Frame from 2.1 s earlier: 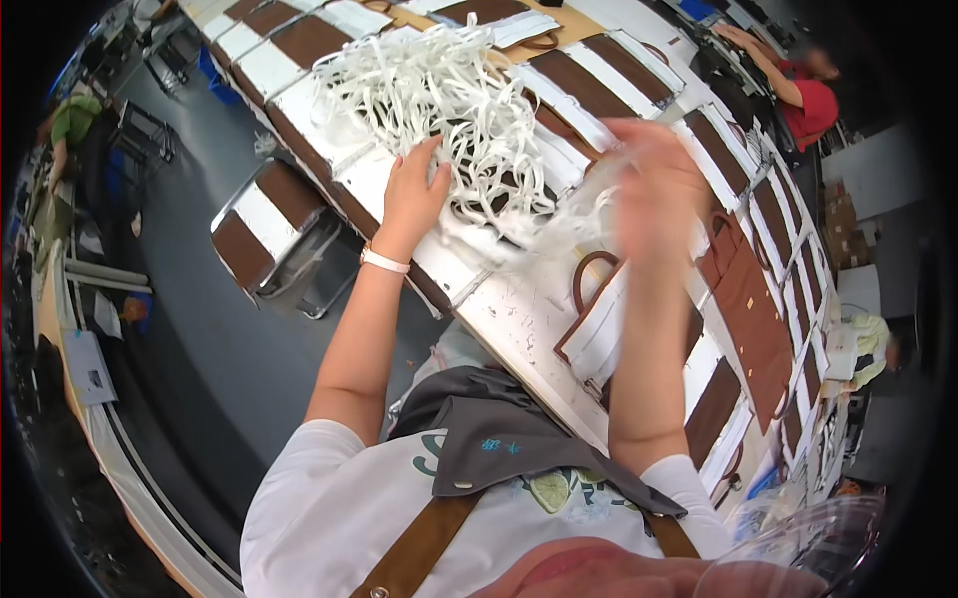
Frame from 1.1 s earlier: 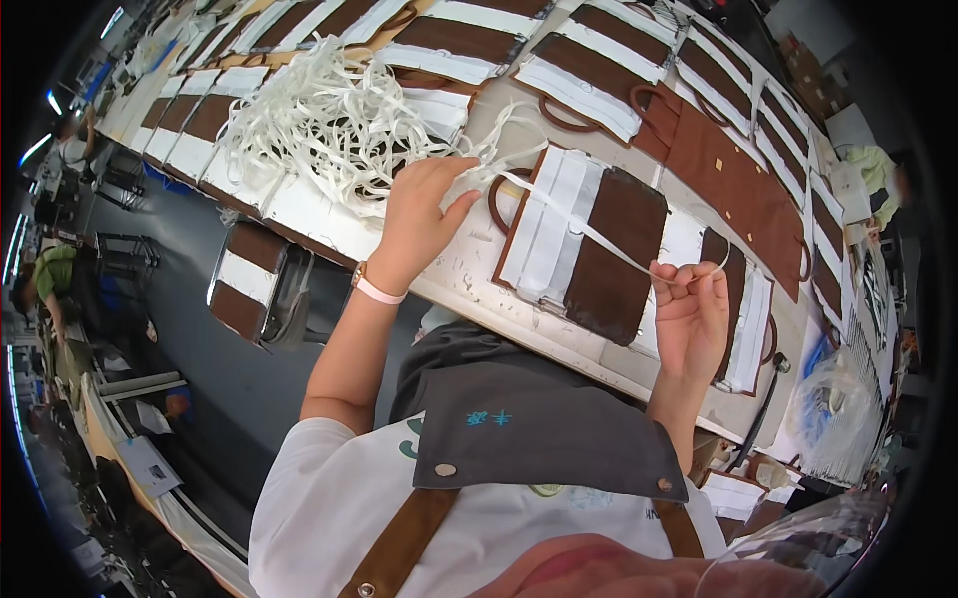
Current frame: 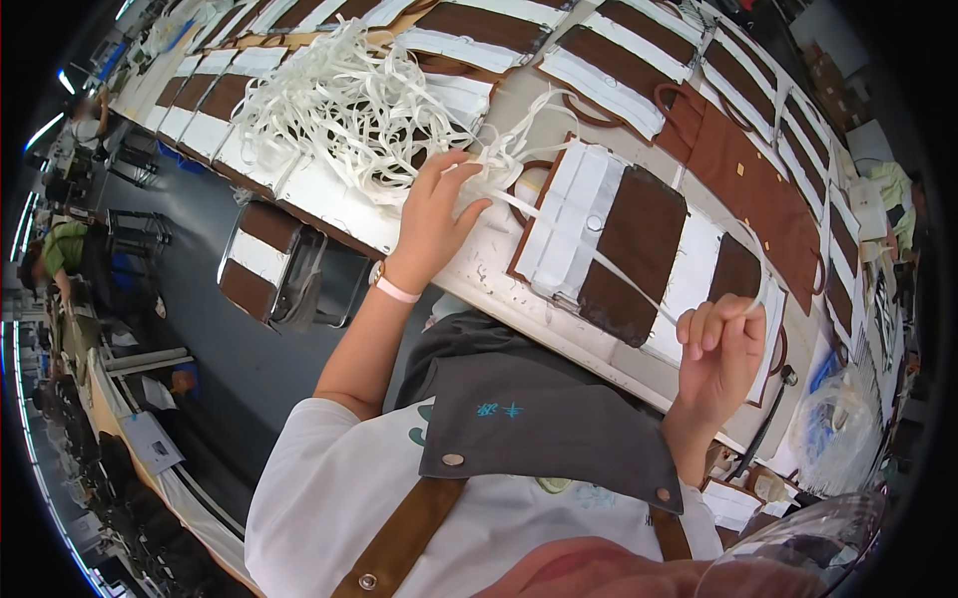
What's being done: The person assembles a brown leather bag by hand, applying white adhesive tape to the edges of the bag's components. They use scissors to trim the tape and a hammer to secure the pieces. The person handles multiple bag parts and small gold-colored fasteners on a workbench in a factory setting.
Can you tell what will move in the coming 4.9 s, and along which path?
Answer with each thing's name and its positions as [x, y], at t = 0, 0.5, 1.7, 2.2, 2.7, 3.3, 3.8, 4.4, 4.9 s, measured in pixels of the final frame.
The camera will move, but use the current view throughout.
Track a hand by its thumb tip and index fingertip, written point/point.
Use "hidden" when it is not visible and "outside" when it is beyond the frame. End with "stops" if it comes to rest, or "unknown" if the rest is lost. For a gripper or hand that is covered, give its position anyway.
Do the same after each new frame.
white adhesive tape strip: [596, 256] [526, 260] [824, 244] [638, 221] [635, 243] [627, 263] [748, 340] [717, 344] [718, 370]
brown and white bag panel with handles: [686, 277] [686, 277] [686, 277] [686, 277] [686, 277] [686, 277] [686, 277] [673, 289] [670, 323]
left hand: [482, 197]/[475, 161] [470, 194]/[502, 197] [531, 256]/[543, 250] [701, 277]/[721, 256] [681, 314]/[702, 287] [682, 303]/[713, 256] [652, 223]/[671, 203] [521, 217]/[515, 208] [529, 231]/[525, 208]
right hand: [741, 320]/[723, 316] [613, 346]/[603, 359] unknown

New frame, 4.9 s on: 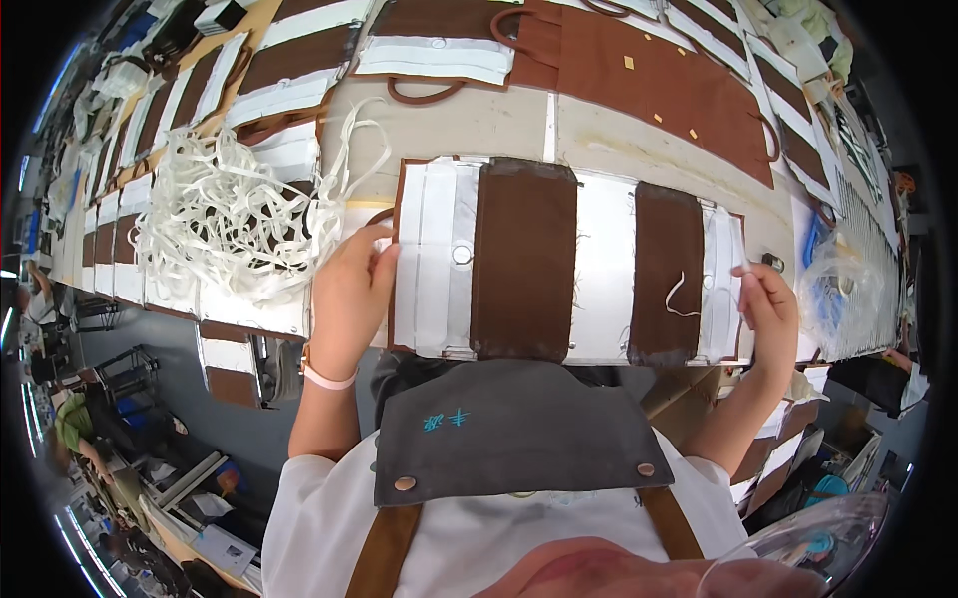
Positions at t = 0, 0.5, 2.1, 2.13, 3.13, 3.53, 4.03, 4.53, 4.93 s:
white adhesive tape strip: [677, 299] [533, 212] [473, 175] [472, 174] [483, 175] [496, 178] [496, 178] [536, 182] [538, 183]
left hand: [400, 256]/[387, 234] [470, 216]/[472, 216] [464, 239]/[452, 179] [464, 239]/[453, 178] [461, 233]/[454, 175] [461, 236]/[460, 175] [464, 228]/[466, 173] [487, 238]/[483, 176] [487, 241]/[484, 173]
right hand: [743, 280]/[730, 278] [567, 217]/[567, 219] [482, 172]/[503, 182] [482, 172]/[502, 182] [515, 184]/[505, 175] [538, 197]/[514, 179] [536, 198]/[512, 180] [584, 204]/[561, 182] [587, 203]/[564, 183]

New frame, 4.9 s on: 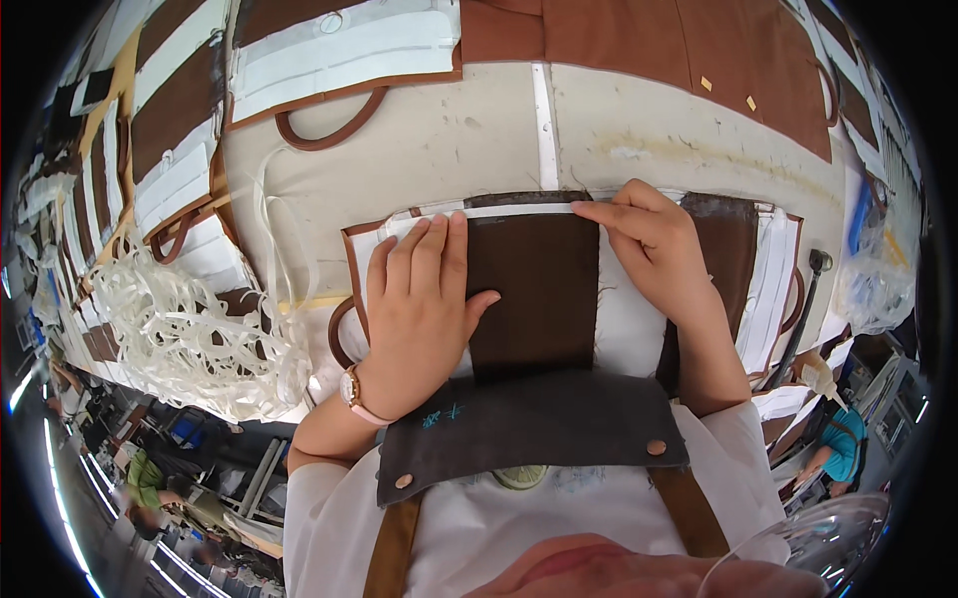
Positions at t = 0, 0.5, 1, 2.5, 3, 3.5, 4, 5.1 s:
white adhesive tape strip: [542, 209] [547, 208] [544, 207] [566, 209] [568, 205] [615, 202] [621, 199] [620, 196]
left hand: [484, 297]/[462, 216] [494, 298]/[488, 217] [495, 293]/[486, 215] [543, 299]/[514, 201] [542, 294]/[516, 200] unknown
right hand: [612, 228]/[579, 208] [610, 227]/[579, 209] [608, 224]/[576, 208] [619, 230]/[593, 218] [624, 220]/[600, 212] [678, 244]/[685, 240] [675, 202]/[692, 219] [667, 198]/[682, 219]

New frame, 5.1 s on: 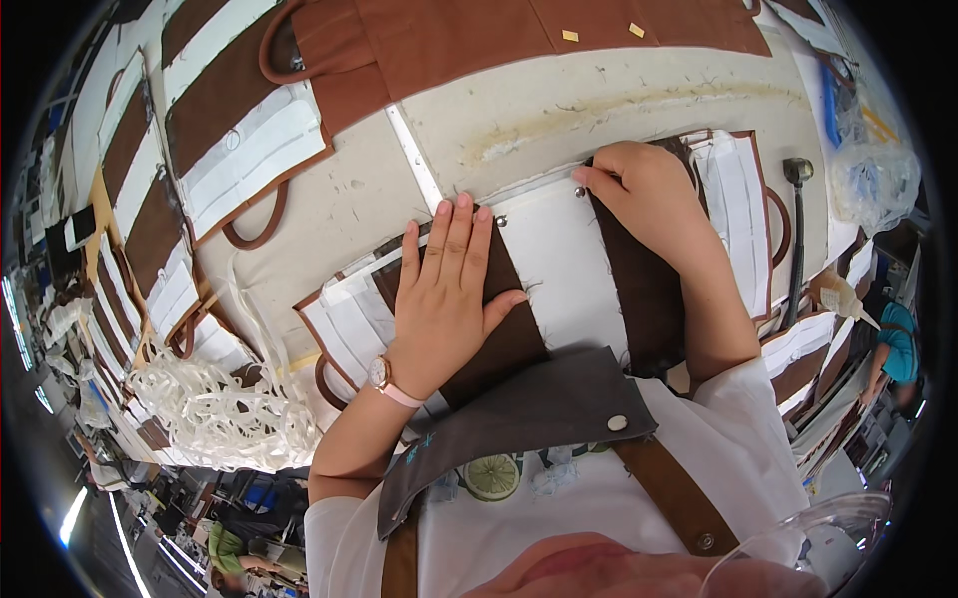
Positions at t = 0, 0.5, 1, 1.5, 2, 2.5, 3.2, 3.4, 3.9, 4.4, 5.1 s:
white adhesive tape strip: [531, 187] [533, 183] [577, 178] [573, 178] [566, 180] [569, 177] [598, 171] [600, 172] [601, 167] [555, 189] [546, 192]
right hand: [579, 171]/[609, 185] [574, 172]/[604, 179] [640, 181]/[648, 175] [626, 157]/[644, 162] [625, 156]/[644, 164] [630, 158]/[651, 163] [681, 155]/[683, 149] [683, 158]/[687, 155] [673, 153]/[685, 151] [669, 153]/[680, 150] [680, 164]/[682, 160]

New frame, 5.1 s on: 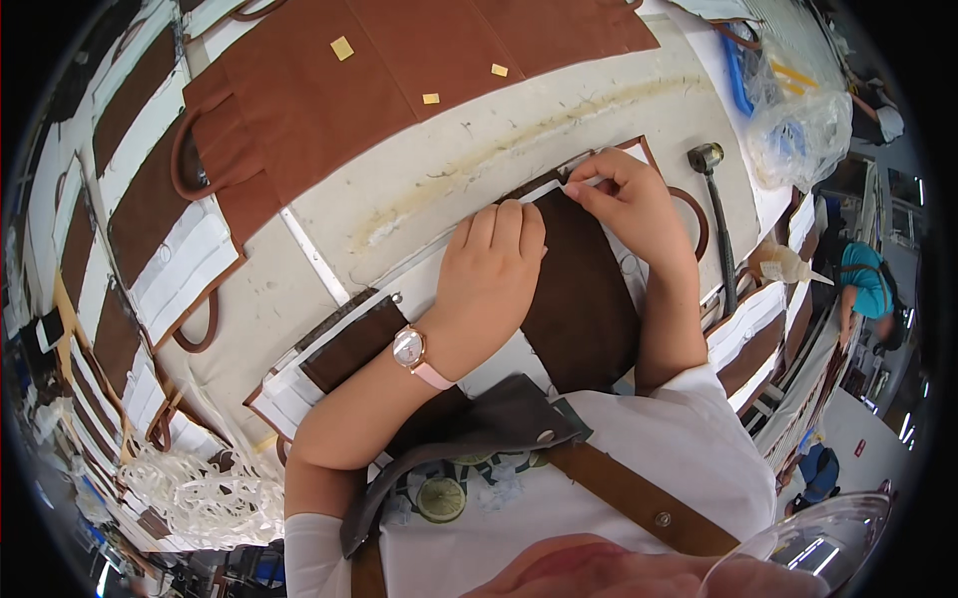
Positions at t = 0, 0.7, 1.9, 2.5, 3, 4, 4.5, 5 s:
white adhesive tape strip: [442, 254] [437, 252] [437, 247] [440, 242] [439, 243] [425, 252] stops
left hand: [537, 255]/[534, 206] [528, 248]/[531, 199] [545, 245]/[549, 189] [553, 250]/[550, 192] [561, 247]/[577, 183] [558, 267]/[555, 202] [356, 400]/[302, 366] [360, 400]/[306, 366]
right hand: [570, 192]/[574, 186] [583, 171]/[589, 169] [579, 169]/[596, 166] [614, 161]/[621, 161] [613, 155]/[623, 158] [596, 194]/[591, 155] [531, 210]/[527, 171] [332, 353]/[299, 349]

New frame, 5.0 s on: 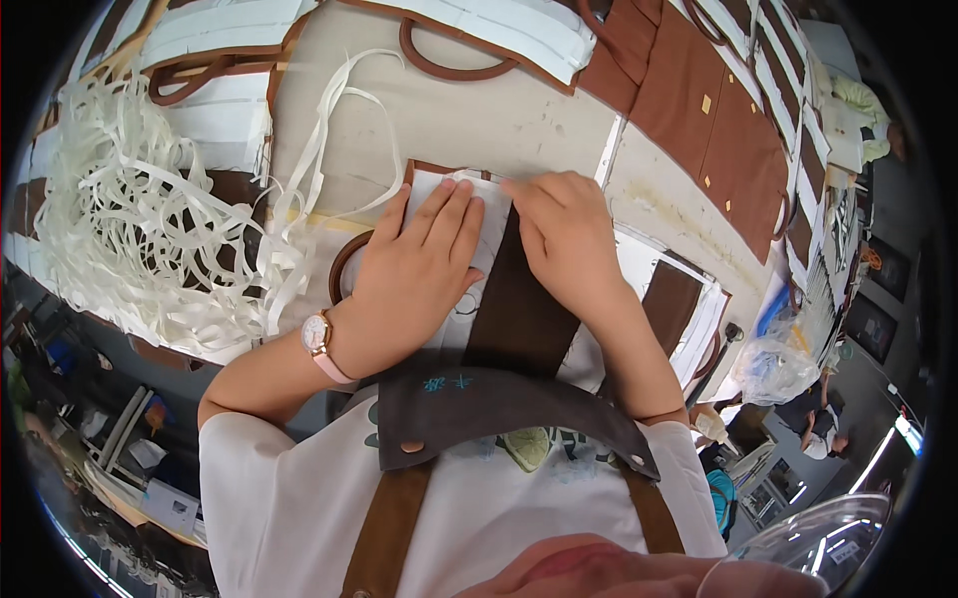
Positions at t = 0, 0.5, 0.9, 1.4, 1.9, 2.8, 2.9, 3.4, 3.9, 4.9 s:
left hand: [467, 275]/[478, 203] [476, 277]/[471, 209] [475, 276]/[474, 205] [473, 276]/[471, 209] [450, 242]/[460, 185] [445, 217]/[448, 165] [443, 216]/[446, 165] [452, 228]/[457, 177] [467, 244]/[470, 192] [470, 251]/[470, 193]
right hand: [520, 221]/[504, 188] [486, 199]/[474, 177] [496, 187]/[480, 164] [487, 201]/[474, 181] [676, 309]/[680, 304] [682, 408]/[681, 399] [678, 407]/[679, 397] [661, 395]/[673, 396] [668, 392]/[682, 392] [736, 437]/[743, 416]

